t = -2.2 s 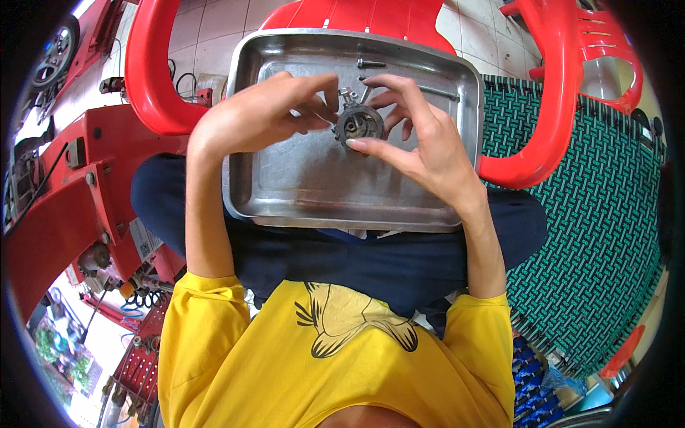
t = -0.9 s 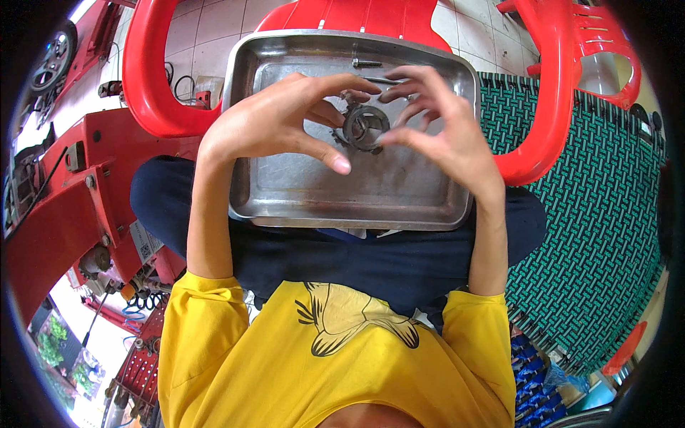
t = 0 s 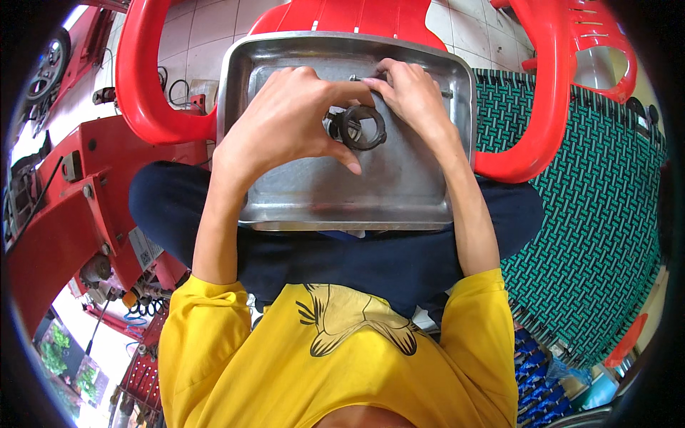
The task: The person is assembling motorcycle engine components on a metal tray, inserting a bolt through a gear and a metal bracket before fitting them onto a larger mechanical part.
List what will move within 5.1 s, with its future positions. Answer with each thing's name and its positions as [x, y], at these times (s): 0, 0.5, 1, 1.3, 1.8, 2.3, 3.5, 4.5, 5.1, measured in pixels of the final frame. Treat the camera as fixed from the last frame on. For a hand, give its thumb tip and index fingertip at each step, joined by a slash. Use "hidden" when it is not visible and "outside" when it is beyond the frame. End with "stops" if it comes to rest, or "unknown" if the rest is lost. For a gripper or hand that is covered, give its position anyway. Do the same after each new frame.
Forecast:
dark toothed gear with hub: [347, 127] [345, 136] [346, 141] [343, 137] [345, 136] [347, 138] [343, 136] [346, 134] [348, 133]
silver flange bolt: [372, 71] [385, 79] [406, 100] [396, 113] [398, 115] [401, 121] [394, 114] [396, 125] [398, 128]
left hand: [351, 162]/[362, 103] [362, 169]/[357, 95] [366, 183]/[360, 104] [363, 180]/[354, 97] [364, 180]/[359, 103] [367, 180]/[364, 101] [359, 175]/[356, 100] [360, 173]/[360, 98] [358, 166]/[362, 101]
right hand: [366, 78]/[380, 72] [386, 82]/[371, 80] [393, 109]/[388, 89] [382, 118]/[381, 108] [382, 122]/[384, 113] [375, 117]/[382, 113] [379, 117]/[383, 110] [400, 120]/[403, 80] [405, 122]/[410, 83]

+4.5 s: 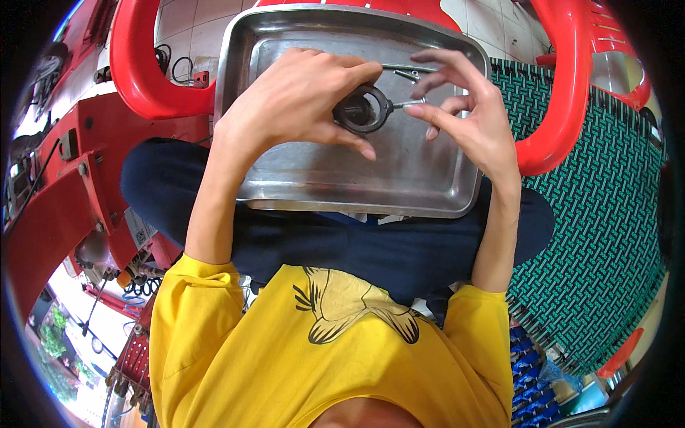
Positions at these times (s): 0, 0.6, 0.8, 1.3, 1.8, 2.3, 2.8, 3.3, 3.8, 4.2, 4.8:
silver flange bolt: [407, 104] [408, 108] [415, 124] [409, 108] [408, 106] [411, 112] [410, 106] stops
left hand: [366, 153]/[369, 74] [364, 146]/[371, 78] [364, 147]/[372, 83] [361, 138]/[367, 79] stops
right hand: [412, 100]/[417, 58] [416, 102]/[423, 62] [422, 103]/[430, 69] [424, 108]/[428, 64] [417, 108]/[421, 67] [416, 103]/[415, 72] [412, 110]/[418, 91] [410, 113]/[416, 103] [411, 115]/[411, 105] [412, 112]/[414, 104] [414, 107]/[417, 101]

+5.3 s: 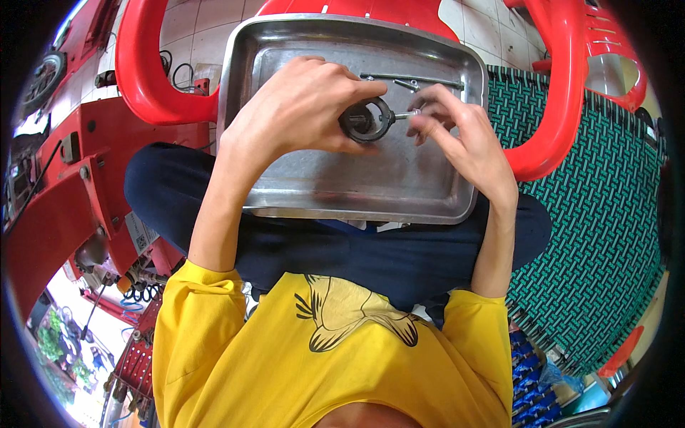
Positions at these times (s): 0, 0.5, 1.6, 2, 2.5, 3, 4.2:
dark metal ring bracket: [367, 119] [369, 120] [371, 119] [374, 148] [367, 141] [367, 141] [365, 135]
dark toothed gear with hub: [356, 121] [358, 122] [362, 120] [359, 146] [354, 143] stops
silver flange bolt: [408, 114] [407, 118] [407, 116] [412, 151] [404, 144] [400, 141] [400, 135]
left hand: [359, 145]/[372, 88] [360, 145]/[371, 90] [370, 148]/[371, 93] [374, 170]/[368, 123] [380, 170]/[374, 122] [376, 160]/[370, 121] [374, 149]/[366, 118]
right hand: [412, 116]/[415, 110] [409, 117]/[417, 112] [411, 108]/[417, 104] [412, 157]/[418, 150] [406, 140]/[408, 142] [400, 139]/[406, 138] [408, 136]/[416, 132]

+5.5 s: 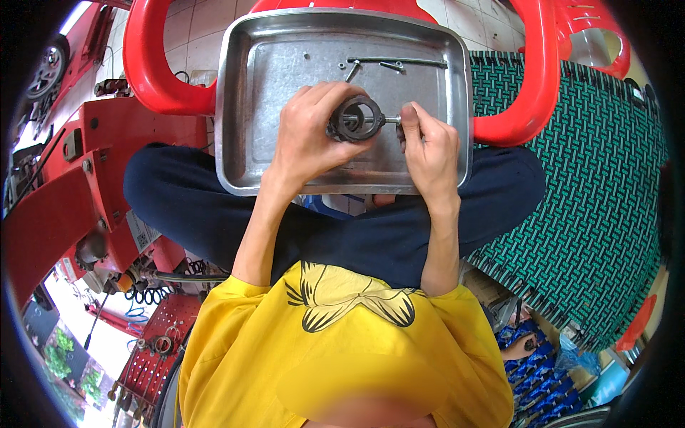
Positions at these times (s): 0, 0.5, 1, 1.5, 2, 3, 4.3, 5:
right hand: [396, 107]/[403, 122] [414, 99]/[405, 104] [399, 105]/[402, 115] [403, 103]/[406, 100] [399, 108]/[403, 99] [394, 109]/[400, 103] [390, 116]/[397, 118] [389, 112]/[408, 86]

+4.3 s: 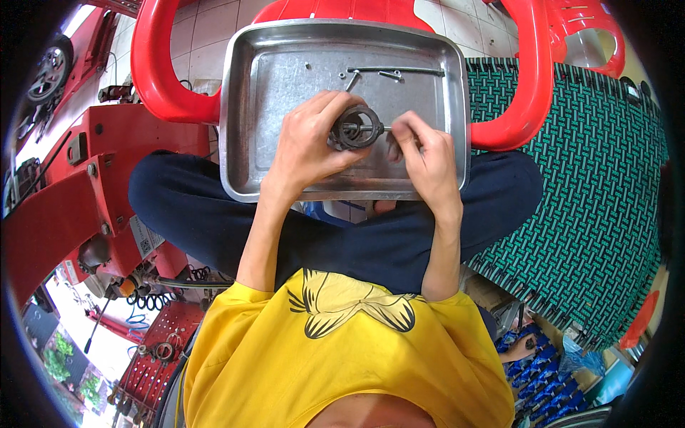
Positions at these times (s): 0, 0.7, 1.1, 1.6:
right hand: [389, 124]/[396, 126] [388, 121]/[406, 95] [392, 123]/[411, 92] [391, 121]/[404, 92]

